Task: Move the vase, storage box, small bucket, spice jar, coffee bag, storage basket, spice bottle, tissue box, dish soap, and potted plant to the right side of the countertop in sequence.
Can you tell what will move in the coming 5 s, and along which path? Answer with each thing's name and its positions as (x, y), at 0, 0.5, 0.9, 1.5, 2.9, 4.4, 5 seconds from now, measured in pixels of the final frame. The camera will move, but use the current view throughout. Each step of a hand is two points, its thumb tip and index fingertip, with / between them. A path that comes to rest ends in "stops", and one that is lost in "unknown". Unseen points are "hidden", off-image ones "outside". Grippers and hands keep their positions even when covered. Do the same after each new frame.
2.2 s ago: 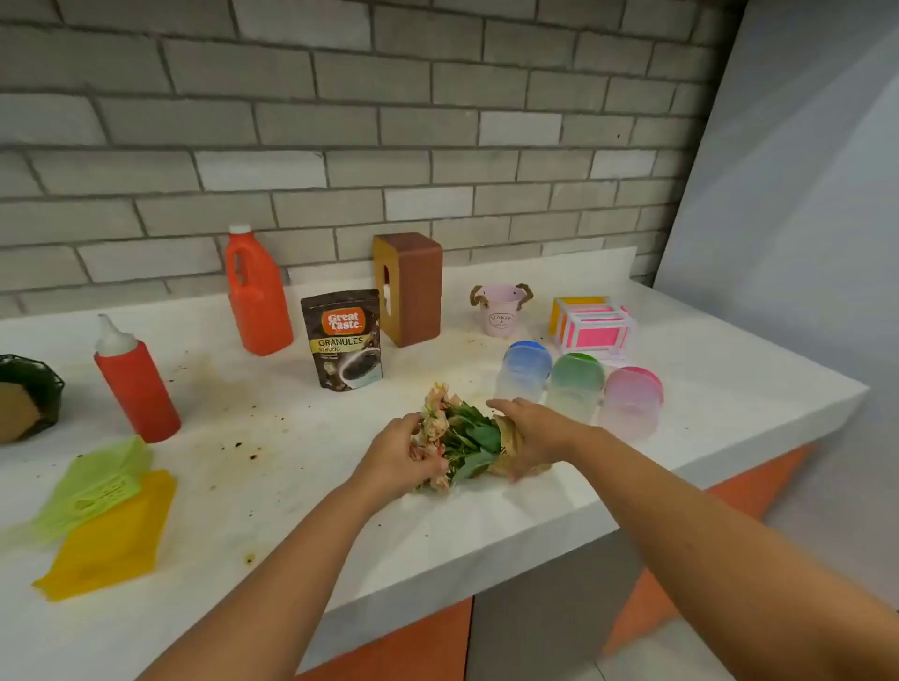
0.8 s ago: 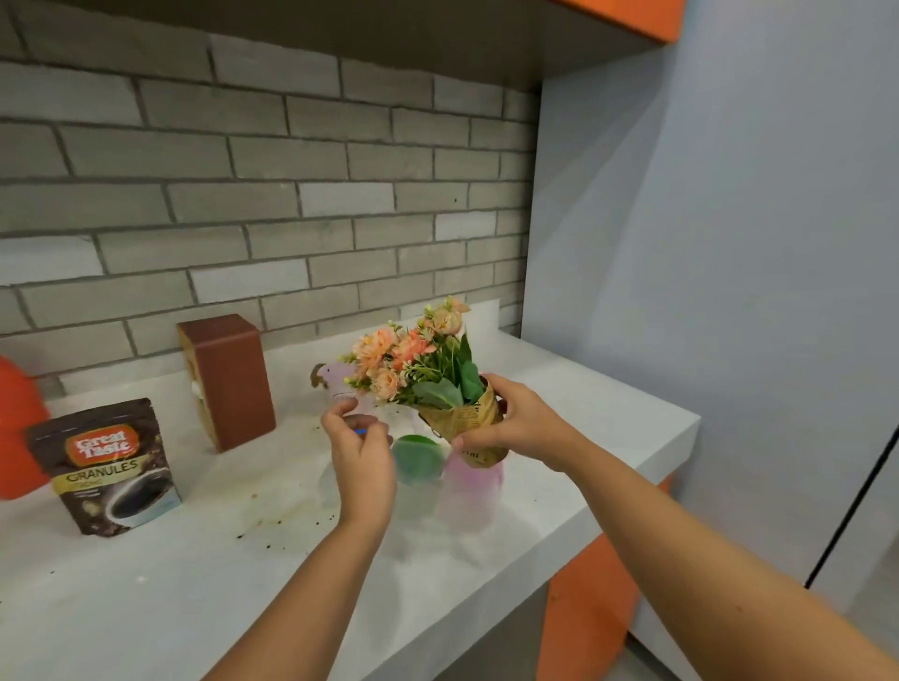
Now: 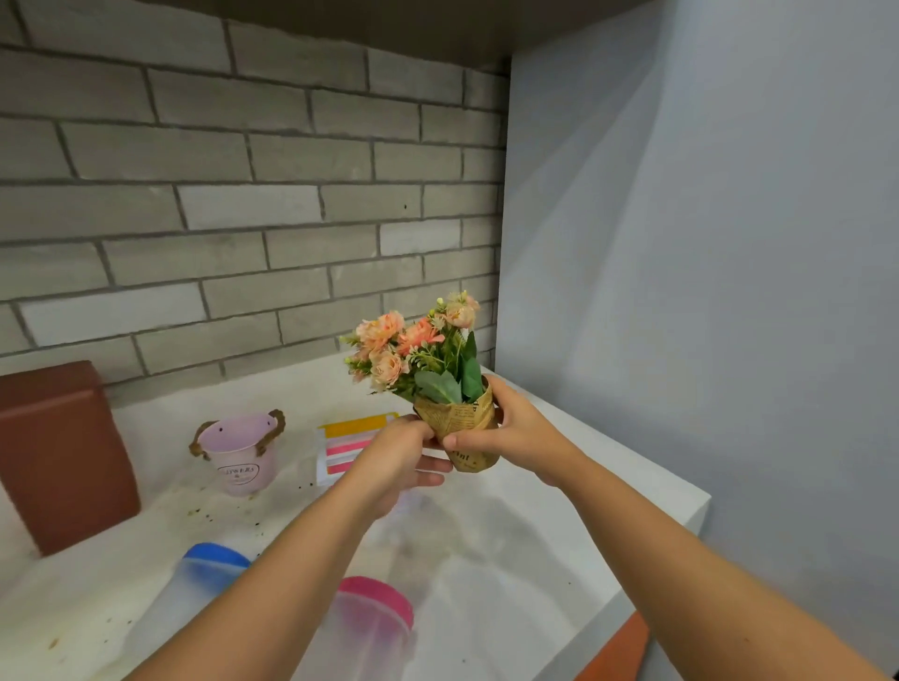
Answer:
woven vase with peach flowers: (442, 386) (478, 322) (486, 295) (469, 326) stops
mini drawer box with yellow top: (354, 449) (354, 449) (354, 449) (354, 449) (354, 449) (387, 421) (493, 363)
left hand: (431, 433)/(451, 431) (468, 349)/(484, 351) (482, 318)/(489, 317) (473, 345)/(476, 338) (457, 357)/(457, 350) (351, 401)/(341, 408) (487, 366)/(466, 358)
right hand: (441, 441)/(452, 383) (483, 359)/(488, 324) (489, 329)/(491, 302) (472, 351)/(472, 335) (482, 380)/(491, 376) (407, 395)/(407, 404) (516, 372)/(513, 342)

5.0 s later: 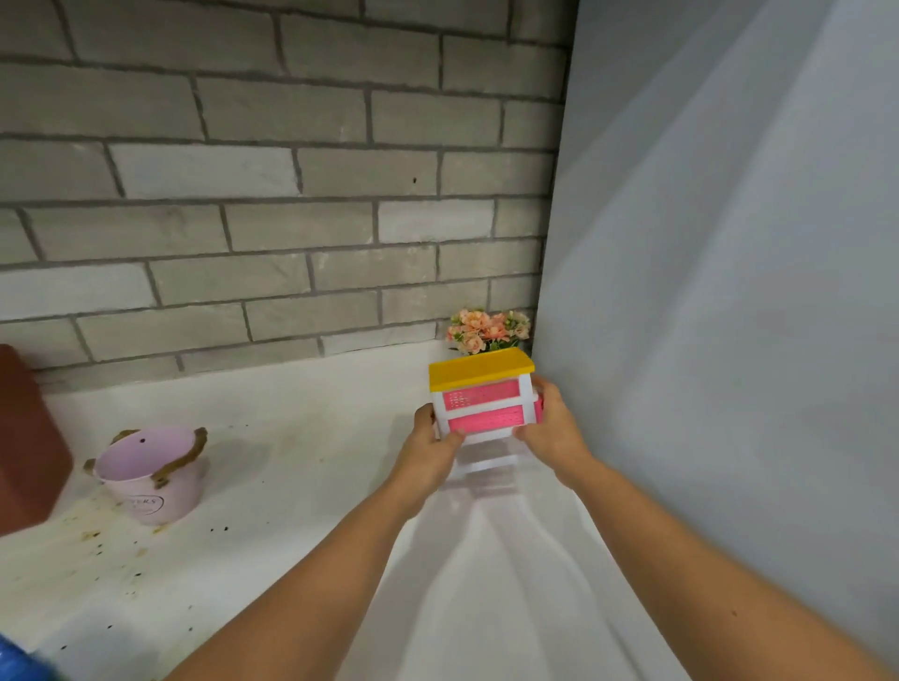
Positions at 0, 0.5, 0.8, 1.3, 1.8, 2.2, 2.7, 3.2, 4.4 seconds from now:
mini drawer box with yellow top: (485, 410) (510, 407) stops
small pink bucket with rope handles: (150, 475) (150, 475) (150, 475) (150, 475) (150, 475) (167, 464) (157, 475) (264, 418) (425, 376)
left hand: (467, 418)/(447, 397) (508, 432)/(486, 399) (514, 427)/(489, 395) (469, 431)/(447, 397) (324, 439)/(334, 426) (128, 491)/(140, 462) (108, 492)/(115, 477) (227, 423)/(238, 417) (405, 387)/(412, 369)
right hand: (515, 430)/(522, 383) (525, 416)/(518, 389) (521, 424)/(517, 397) (545, 451)/(544, 452) (395, 470)/(402, 476) (226, 488)/(219, 454) (156, 518)/(161, 452) (267, 444)/(277, 393) (423, 402)/(436, 365)

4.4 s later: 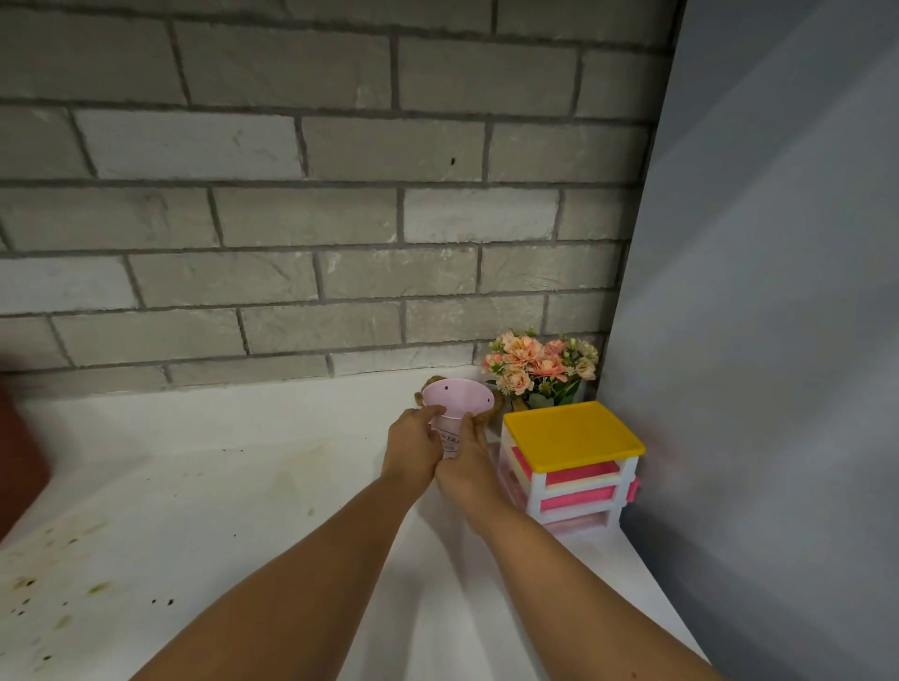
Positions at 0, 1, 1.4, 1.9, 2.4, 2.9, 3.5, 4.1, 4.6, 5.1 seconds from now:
three-jar spice set with colored lids: outside outside outside outside outside outside outside (695, 655) (693, 654) (691, 639)
left hand: (424, 430)/(436, 404) (128, 513)/(147, 488) outside outside outside (363, 624)/(375, 560) (623, 559)/(588, 527) (629, 530)/(609, 504) (621, 526)/(595, 505) (552, 544)/(560, 542)
right hand: (444, 454)/(467, 403) (158, 661)/(187, 621) outside unknown

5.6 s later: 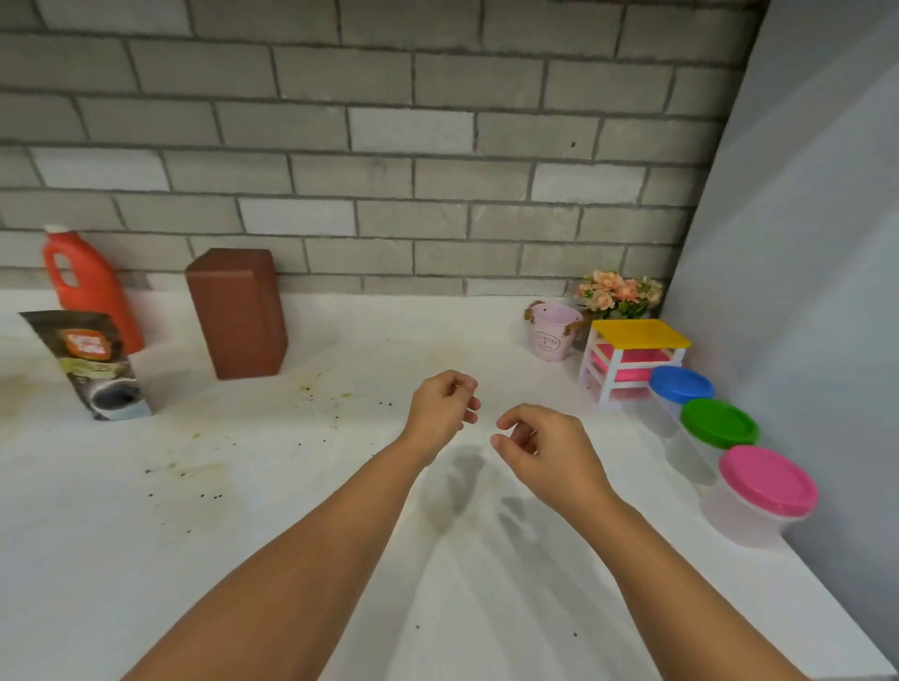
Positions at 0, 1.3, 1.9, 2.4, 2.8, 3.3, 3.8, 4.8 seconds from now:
Great Taste coffee bag: (97, 367) (97, 367) (94, 366) (98, 353) (162, 343) (342, 364) (474, 380) (578, 343)
left hand: (468, 385)/(479, 389) outside/(20, 402) (53, 356)/(51, 341) (59, 329)/(61, 336) (129, 314)/(134, 314) (315, 326)/(321, 325) (450, 341)/(456, 338) (577, 379)/(589, 374)
right hand: (492, 430)/(495, 421) (80, 404)/(74, 409) (97, 344)/(123, 331) (110, 327)/(119, 333) (164, 314)/(175, 318) (348, 339)/(354, 343) (494, 347)/(503, 352) (601, 325)/(595, 339)

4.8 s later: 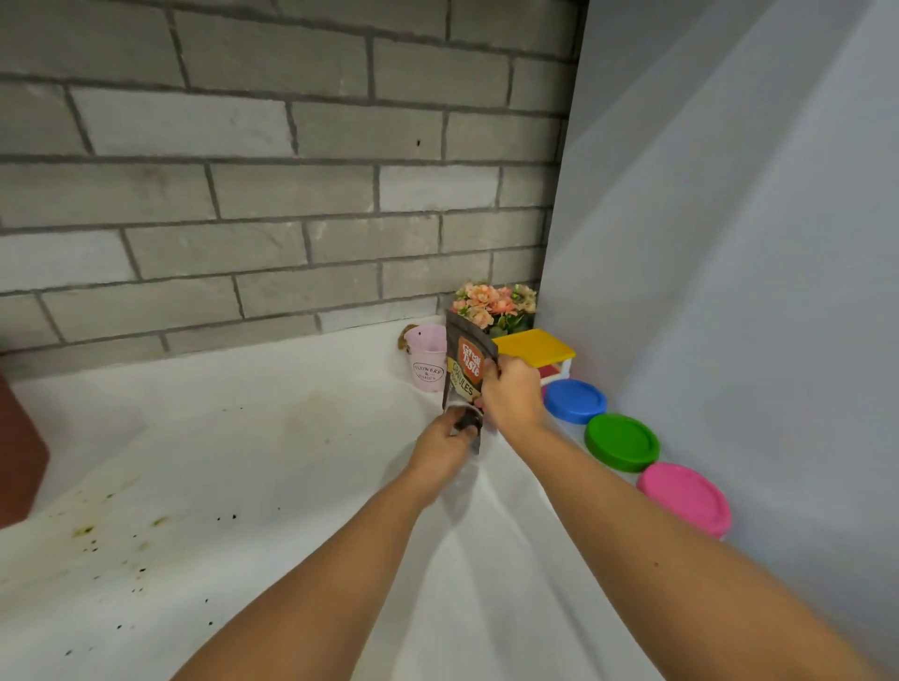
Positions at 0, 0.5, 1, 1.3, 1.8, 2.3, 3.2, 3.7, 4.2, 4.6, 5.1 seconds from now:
left hand: (475, 428)/(486, 417) (477, 419)/(486, 409) (455, 412)/(465, 398) (395, 403)/(409, 401) outside/(30, 529) unknown
right hand: (489, 358)/(486, 373) (476, 359)/(478, 357) (472, 343)/(483, 317) (409, 342)/(413, 349) (62, 473)/(83, 513) outside unknown

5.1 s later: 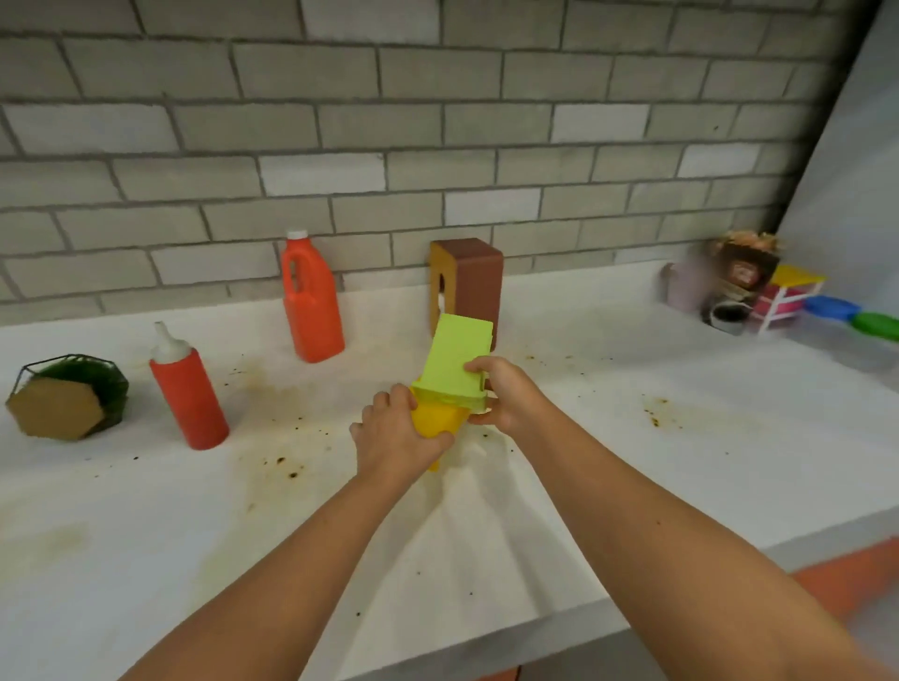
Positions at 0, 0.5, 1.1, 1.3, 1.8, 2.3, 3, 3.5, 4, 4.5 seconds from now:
green and yellow plastic baskets: (452, 379) (702, 361) (821, 348) (827, 326) (857, 308) (890, 290) (878, 293) stops
left hand: (447, 427)/(412, 399) (710, 399)/(665, 366) (835, 392)/(795, 338) (841, 367)/(794, 311) (864, 345)/(826, 290) (888, 324)/(862, 282) (877, 315)/(849, 282) (857, 291)/(845, 281) (809, 265)/(808, 272) (682, 279)/(684, 295)
right hand: (463, 369)/(463, 366) (721, 360)/(713, 361) (852, 339)/(826, 342) (851, 319)/(833, 326) (871, 299)/(862, 301) outside (886, 271)/(874, 282) (894, 243)/(887, 247) (840, 230)/(835, 243) (705, 256)/(701, 269)

